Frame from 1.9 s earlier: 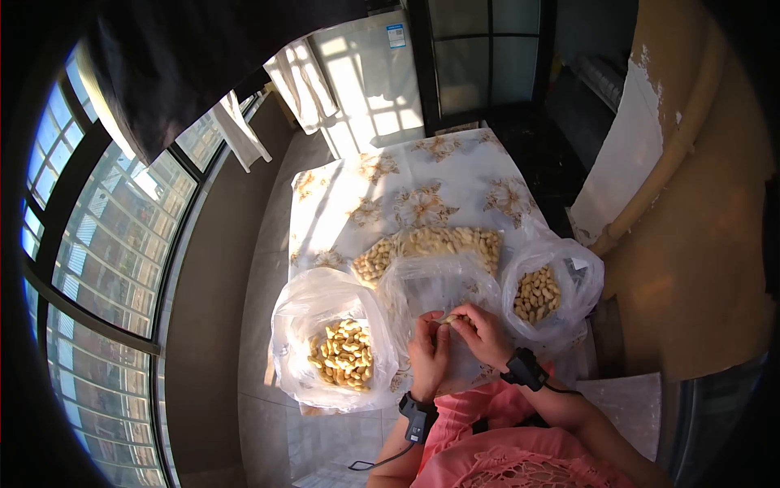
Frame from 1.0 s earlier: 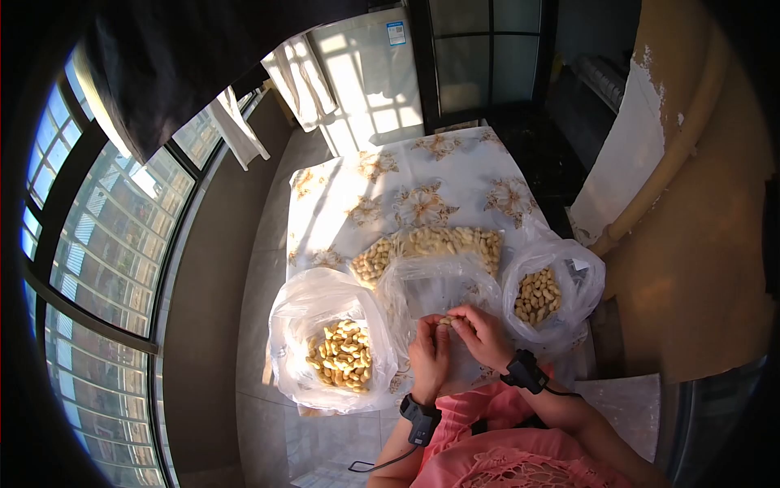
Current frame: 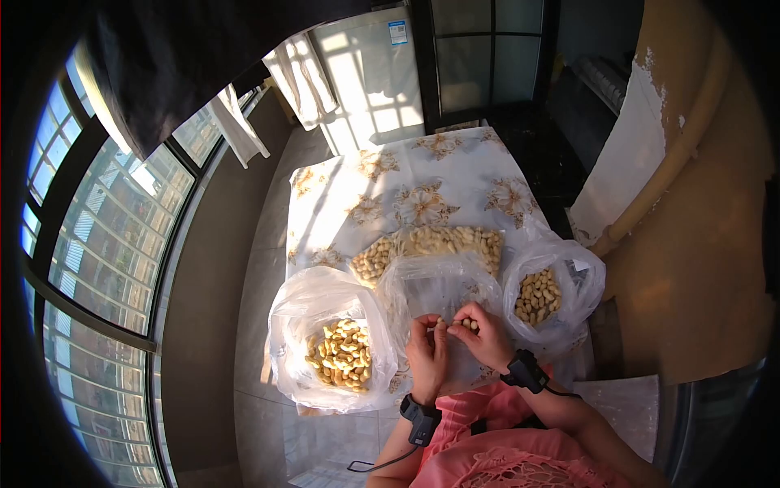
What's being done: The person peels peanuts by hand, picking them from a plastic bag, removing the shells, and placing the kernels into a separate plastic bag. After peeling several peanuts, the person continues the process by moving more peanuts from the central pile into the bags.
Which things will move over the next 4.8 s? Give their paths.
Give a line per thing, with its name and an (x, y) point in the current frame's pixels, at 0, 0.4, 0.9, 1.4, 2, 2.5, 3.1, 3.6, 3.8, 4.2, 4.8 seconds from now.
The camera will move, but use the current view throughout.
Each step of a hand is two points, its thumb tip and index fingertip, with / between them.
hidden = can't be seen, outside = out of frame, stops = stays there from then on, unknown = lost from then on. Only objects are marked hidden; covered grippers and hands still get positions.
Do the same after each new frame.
peanut in shell: (468, 322) (466, 321) (474, 322) (467, 317) (464, 313) (456, 312) (454, 316) (454, 323) (456, 317) (453, 320) (449, 323)
right hand: (452, 329)/(458, 317) (452, 327)/(453, 315) (455, 323)/(459, 317) (457, 324)/(458, 313) (466, 320)/(458, 305) (460, 319)/(456, 305) (456, 325)/(449, 310) (451, 328)/(457, 322) (451, 325)/(456, 317) (451, 327)/(454, 318) (448, 332)/(453, 324)

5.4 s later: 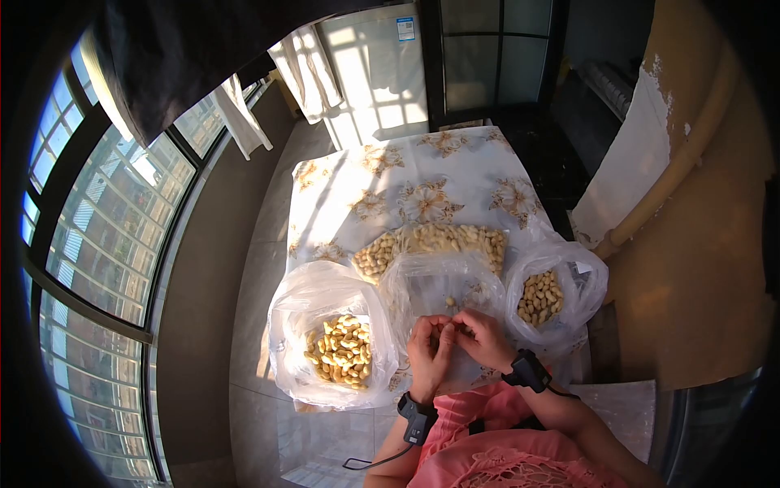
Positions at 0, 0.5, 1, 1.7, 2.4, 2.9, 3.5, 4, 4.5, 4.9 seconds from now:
peanut in shell: hidden (469, 319) (458, 316) (453, 319) stops

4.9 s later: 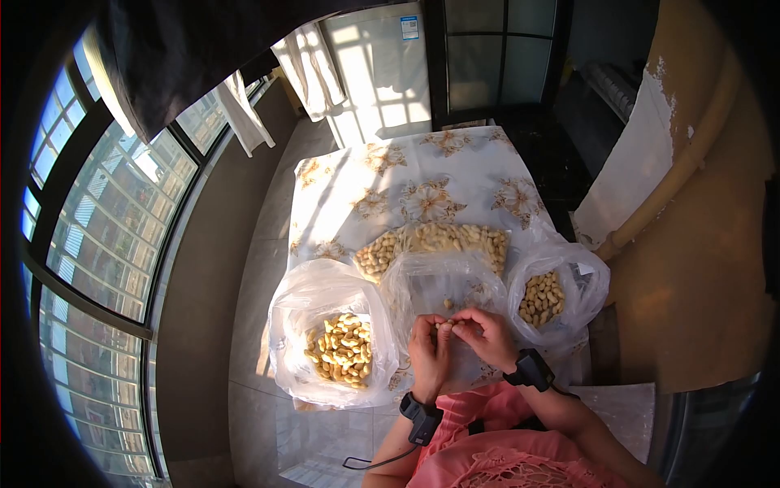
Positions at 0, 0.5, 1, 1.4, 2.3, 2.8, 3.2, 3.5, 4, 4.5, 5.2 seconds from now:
peanut in shell: (450, 321) (450, 320) (453, 324) (520, 301) hidden hidden hidden hidden hidden hidden hidden
right hand: (455, 327)/(454, 320) (455, 327)/(455, 321) (463, 329)/(460, 319) (521, 307)/(523, 300) (447, 341)/(451, 330) (458, 324)/(457, 316) stops

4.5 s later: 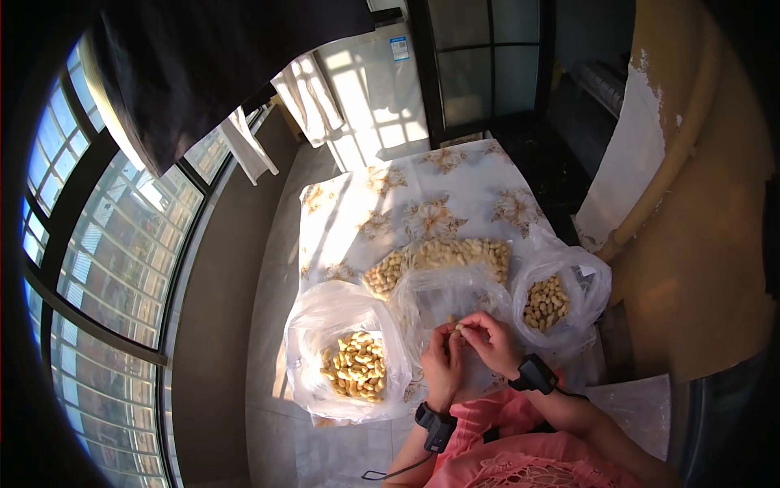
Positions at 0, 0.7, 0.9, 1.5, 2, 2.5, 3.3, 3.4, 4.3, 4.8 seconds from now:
peanut in shell: (458, 328) (457, 331) (459, 329) (461, 330) (539, 292) hidden hidden hidden hidden hidden
right hand: (464, 332)/(462, 325) (464, 333)/(465, 326) (464, 333)/(465, 325) (465, 336)/(469, 328) (537, 301)/(543, 292) (470, 352)/(469, 337) (468, 336)/(469, 331) (468, 336)/(469, 331) (470, 334)/(466, 329) (468, 340)/(466, 333)

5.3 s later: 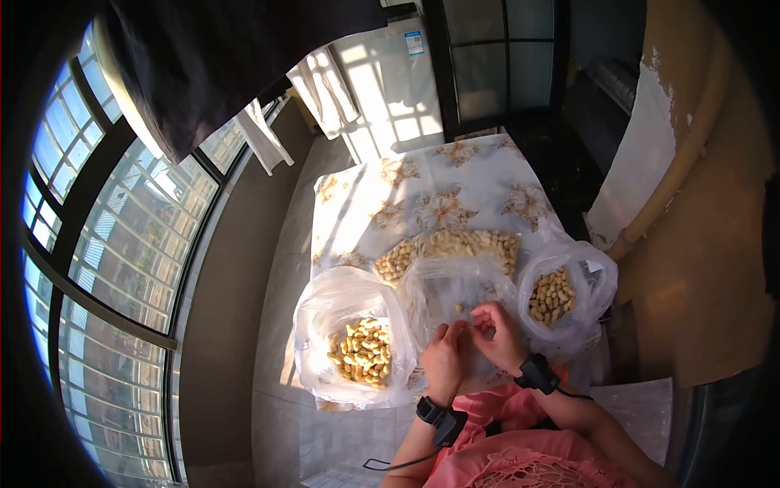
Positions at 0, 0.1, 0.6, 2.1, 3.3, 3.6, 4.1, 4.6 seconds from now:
peanut in shell: (428, 341) (421, 344) (381, 355) hidden hidden hidden hidden hidden
left hand: (463, 333)/(464, 324) (462, 332)/(461, 324) (384, 359)/(374, 356) (461, 332)/(446, 313) (461, 328)/(461, 323) (458, 328)/(460, 317) (459, 329)/(460, 325) (459, 329)/(458, 329)

